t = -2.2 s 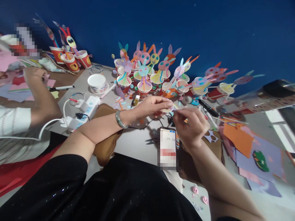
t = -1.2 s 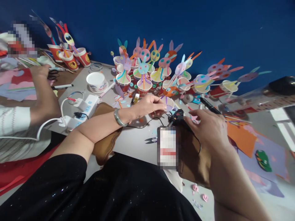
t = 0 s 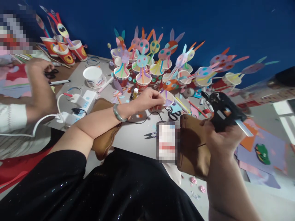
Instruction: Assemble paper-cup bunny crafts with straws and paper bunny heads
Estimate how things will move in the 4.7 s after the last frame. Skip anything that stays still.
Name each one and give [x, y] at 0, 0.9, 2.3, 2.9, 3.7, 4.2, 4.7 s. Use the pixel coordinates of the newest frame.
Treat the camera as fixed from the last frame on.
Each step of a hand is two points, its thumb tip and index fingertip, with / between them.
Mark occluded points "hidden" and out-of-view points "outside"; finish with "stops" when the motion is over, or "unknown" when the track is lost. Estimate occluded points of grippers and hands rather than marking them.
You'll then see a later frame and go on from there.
black hot glue gun: [223, 110] [189, 116] [190, 117] [206, 108] [202, 113] [198, 118] hidden
red paper cup with orange bunny head and purple straws: [167, 99] [167, 99] [167, 99] [167, 99] [167, 99] [167, 99] [160, 100]
small purple paper decoration on a stick: [167, 103] [167, 103] [167, 103] [164, 94] [160, 97] hidden hidden
left hand: [165, 102]/[162, 105] [168, 102]/[164, 105] [168, 102]/[164, 106] [163, 96]/[160, 99] [159, 98]/[156, 100] [164, 94]/[157, 98] [160, 94]/[160, 94]
right hand: [202, 120]/[207, 118] [180, 121]/[185, 126] [181, 122]/[185, 128] [196, 114]/[203, 108] [166, 107]/[168, 112] [161, 101]/[163, 104] [162, 98]/[166, 101]

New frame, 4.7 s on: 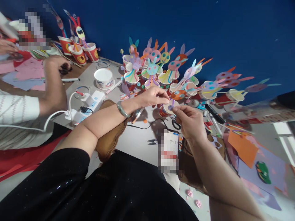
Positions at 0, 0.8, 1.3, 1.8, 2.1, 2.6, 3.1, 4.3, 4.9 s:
red paper cup with orange bunny head and purple straws: [170, 109] [170, 108] [170, 108] [170, 108] [170, 108] [173, 108] [179, 106] stops
small purple paper decoration on a stick: hidden hidden hidden [162, 105] [160, 105] [162, 105] [164, 103] [166, 101] [166, 101]
left hand: [168, 102]/[168, 102] [165, 104]/[164, 105] [161, 101]/[160, 101] [161, 103]/[161, 104] [158, 103]/[158, 103] [159, 105]/[159, 104] [162, 101]/[160, 101] [164, 99]/[165, 98] [167, 101]/[163, 97]
right hand: [170, 107]/[173, 110] [176, 107]/[177, 111] [188, 111]/[189, 110] [176, 108]/[178, 107] [175, 109]/[176, 109] [178, 109]/[178, 110] [182, 108]/[182, 109] [184, 107]/[183, 108] [184, 106]/[183, 107]

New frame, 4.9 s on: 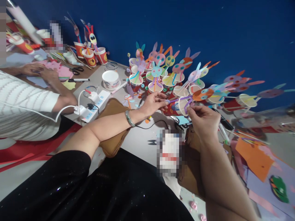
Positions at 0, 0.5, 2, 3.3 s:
red paper cup with orange bunny head and purple straws: [182, 106] [183, 106] [170, 108] [167, 105]
small purple paper decoration on a stick: [168, 102] [168, 102] [164, 97] hidden
left hand: [169, 102]/[165, 98] [170, 102]/[166, 97] [170, 94]/[163, 94] [163, 93]/[162, 93]
right hand: [187, 108]/[186, 109] [188, 108]/[187, 108] [177, 108]/[176, 109] [156, 155]/[185, 143]

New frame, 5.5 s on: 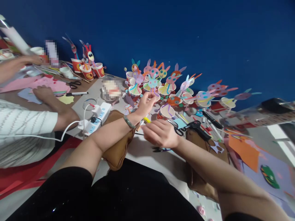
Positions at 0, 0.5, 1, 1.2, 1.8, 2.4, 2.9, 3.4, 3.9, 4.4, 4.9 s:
red paper cup with orange bunny head and purple straws: [166, 112] [166, 112] [166, 113] [167, 113] [167, 114] [168, 113] [170, 113] [170, 113] [171, 114] [170, 115] [172, 121]
right hand: [144, 129]/[140, 127] [176, 110]/[178, 109] [165, 119]/[170, 110] [166, 119]/[169, 111] [167, 119]/[170, 111] [166, 120]/[170, 111] [168, 119]/[172, 111] [168, 119]/[172, 111] [167, 120]/[171, 110] [166, 121]/[169, 112] [169, 117]/[169, 118]

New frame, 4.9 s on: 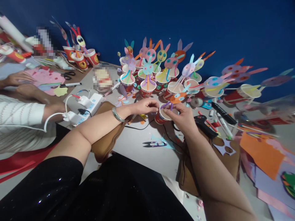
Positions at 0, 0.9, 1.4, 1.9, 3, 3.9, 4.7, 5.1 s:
small purple paper decoration on a stick: hidden [155, 114] [154, 111] hidden [154, 113] [152, 116] [151, 118] [152, 120]
left hand: [161, 111]/[157, 111] [161, 123]/[167, 107] [160, 122]/[164, 110] [160, 124]/[163, 113] [161, 125]/[168, 110] [163, 124]/[168, 110] stops
right hand: [163, 109]/[164, 109] [165, 109]/[165, 108] [166, 110]/[164, 111] [165, 112]/[163, 112] [174, 110]/[173, 112] [173, 108]/[170, 109] [171, 110]/[167, 110] [171, 110]/[169, 112]

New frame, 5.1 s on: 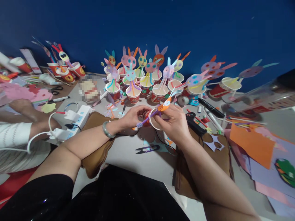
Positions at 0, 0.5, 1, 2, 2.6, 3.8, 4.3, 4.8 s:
red paper cup with orange bunny head and purple straws: [155, 119] [156, 117] [152, 108] [156, 119] [157, 119] [157, 118] [157, 118] [154, 106]
small purple paper decoration on a stick: [140, 125] [141, 123] [136, 114] [137, 121] [138, 120] [140, 115] [141, 116] [138, 109]
left hand: [151, 128]/[153, 112] [151, 127]/[153, 112] [148, 122]/[150, 108] [147, 130]/[152, 118] [146, 130]/[151, 120] [148, 130]/[152, 120] [149, 129]/[151, 120] [149, 121]/[152, 113]
right hand: [155, 114]/[154, 116] [154, 113]/[153, 113] [163, 104]/[161, 103] [156, 110]/[159, 107] [157, 109]/[159, 107] [153, 110]/[158, 106] [155, 108]/[159, 105] [163, 103]/[171, 92]

